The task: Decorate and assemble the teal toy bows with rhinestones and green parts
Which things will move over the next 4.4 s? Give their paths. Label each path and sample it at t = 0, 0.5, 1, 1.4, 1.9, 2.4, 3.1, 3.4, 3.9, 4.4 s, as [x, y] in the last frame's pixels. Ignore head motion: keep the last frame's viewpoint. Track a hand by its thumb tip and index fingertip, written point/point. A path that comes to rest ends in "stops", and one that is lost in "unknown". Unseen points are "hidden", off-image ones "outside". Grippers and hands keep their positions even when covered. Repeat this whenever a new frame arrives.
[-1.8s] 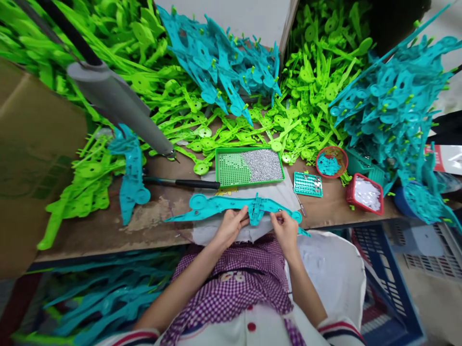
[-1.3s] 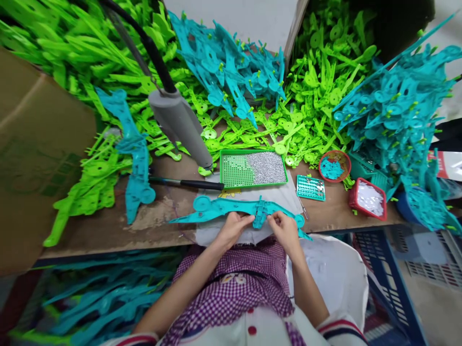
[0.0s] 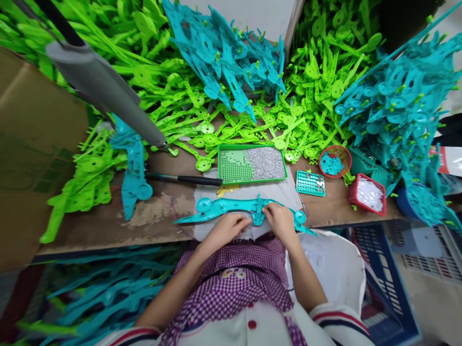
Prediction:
thin purple string: hidden hidden hidden hidden hidden hidden [180, 206] [175, 201] [194, 197] [198, 200]
left hand: [253, 218]/[251, 224] [243, 203]/[242, 207] [244, 203]/[240, 207] [244, 206]/[240, 209] [244, 201]/[239, 204] [242, 201]/[239, 204] [163, 213]/[160, 212] [142, 186]/[139, 190] [173, 188]/[169, 193] [186, 199]/[186, 194]
right hand: [264, 209]/[264, 211] [270, 210]/[267, 204] [267, 212]/[262, 211] [268, 214]/[261, 212] [266, 214]/[260, 213] [270, 217]/[261, 215] [268, 217]/[262, 209] [266, 215]/[264, 212] [272, 221]/[270, 221] [275, 204]/[274, 203]

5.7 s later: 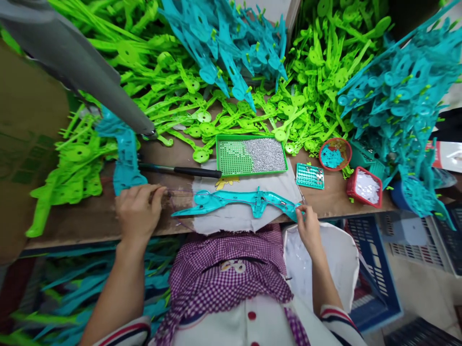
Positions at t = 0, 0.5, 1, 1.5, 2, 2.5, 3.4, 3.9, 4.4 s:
teal toy bow body: [257, 201] [257, 201] [257, 201] [257, 201] [262, 205] [252, 206] [268, 206] stops
thin purple string: [180, 195] [192, 192] [190, 197] [194, 195] [184, 200] [169, 207] stops
green plastic bow limb: [193, 147] [193, 147] [193, 147] [193, 147] [193, 147] [193, 147] [185, 156] [173, 189] [193, 200]
left hand: [166, 191]/[162, 190] [179, 193]/[176, 191] [166, 204]/[165, 203] [177, 192]/[175, 193] [196, 166]/[194, 163] [99, 188]/[95, 178] [188, 161]/[178, 158] [218, 197]/[216, 196] [188, 153]/[181, 142]
right hand: [297, 210]/[296, 210] [279, 158]/[277, 161] [284, 182]/[284, 184] [294, 184]/[295, 184] [274, 191]/[274, 183] [248, 205]/[245, 201] [214, 211]/[207, 209] [216, 190]/[211, 187] [206, 208]/[204, 196]

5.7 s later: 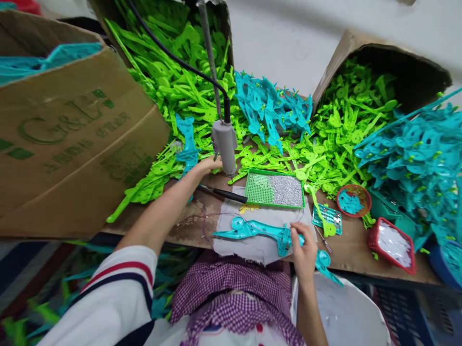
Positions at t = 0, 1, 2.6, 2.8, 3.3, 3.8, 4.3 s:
green plastic bow limb: hidden [241, 188] [271, 231] [275, 233] [271, 255] [267, 241] [235, 216]
left hand: [235, 164]/[230, 164] [226, 183]/[229, 187] [237, 168]/[232, 168] [256, 174]/[256, 174] [223, 198]/[223, 197] [219, 234]/[224, 231] [224, 239]/[216, 242]
right hand: [293, 231]/[290, 226] [256, 195]/[256, 188] [287, 246]/[288, 235] [293, 247]/[293, 238] [287, 262]/[286, 258] [284, 240]/[284, 237] [247, 220]/[247, 218]

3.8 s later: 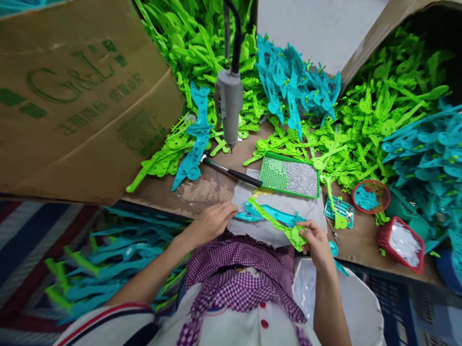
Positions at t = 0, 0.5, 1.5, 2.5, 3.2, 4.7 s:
green plastic bow limb: [280, 226] [248, 197] [236, 195] stops
left hand: [233, 213]/[238, 211] [237, 218]/[229, 220] [235, 218]/[228, 223] [235, 220]/[231, 227] [237, 226]/[232, 232] [236, 217]/[240, 215]
right hand: [298, 227]/[297, 224] [260, 203]/[260, 201] [257, 200]/[251, 200] [258, 203]/[255, 205] [252, 205]/[250, 199] [282, 204]/[280, 196]

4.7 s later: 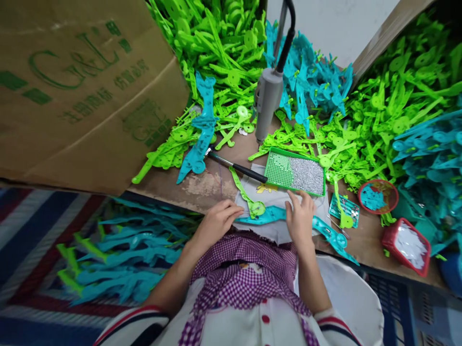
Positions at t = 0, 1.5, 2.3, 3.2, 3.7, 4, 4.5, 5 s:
thin purple string: [222, 185] [224, 198] stops
left hand: [241, 213]/[245, 211] [233, 178]/[240, 178] [238, 181]/[238, 180] stops
right hand: [288, 201]/[286, 193] [239, 179]/[240, 181] [240, 179]/[243, 181] [237, 191]/[234, 189] [249, 198]/[246, 199] [249, 197]/[249, 198] stops

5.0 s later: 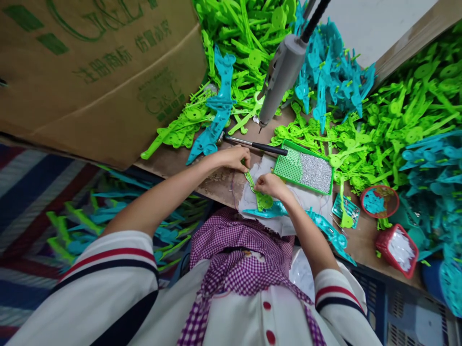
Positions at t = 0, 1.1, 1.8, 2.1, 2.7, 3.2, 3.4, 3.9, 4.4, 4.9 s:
thin purple string: [233, 185] [232, 188] [231, 189] [231, 189] [231, 189] [231, 189] [231, 189] [233, 161] stops
left hand: [246, 171]/[247, 169] [246, 174]/[248, 169] [250, 177]/[247, 170] [248, 178]/[248, 169] [246, 175]/[247, 170] [246, 175]/[247, 170] [246, 175]/[247, 171] [256, 188]/[262, 183] [262, 197]/[260, 195] [261, 195]/[259, 195]
right hand: [255, 188]/[257, 189] [250, 177]/[251, 175] [253, 183]/[255, 185] [253, 183]/[254, 184] [255, 188]/[252, 187] [259, 196]/[258, 195] [260, 202]/[257, 200] [263, 199]/[261, 195] [267, 199]/[262, 194] [269, 198]/[265, 192]

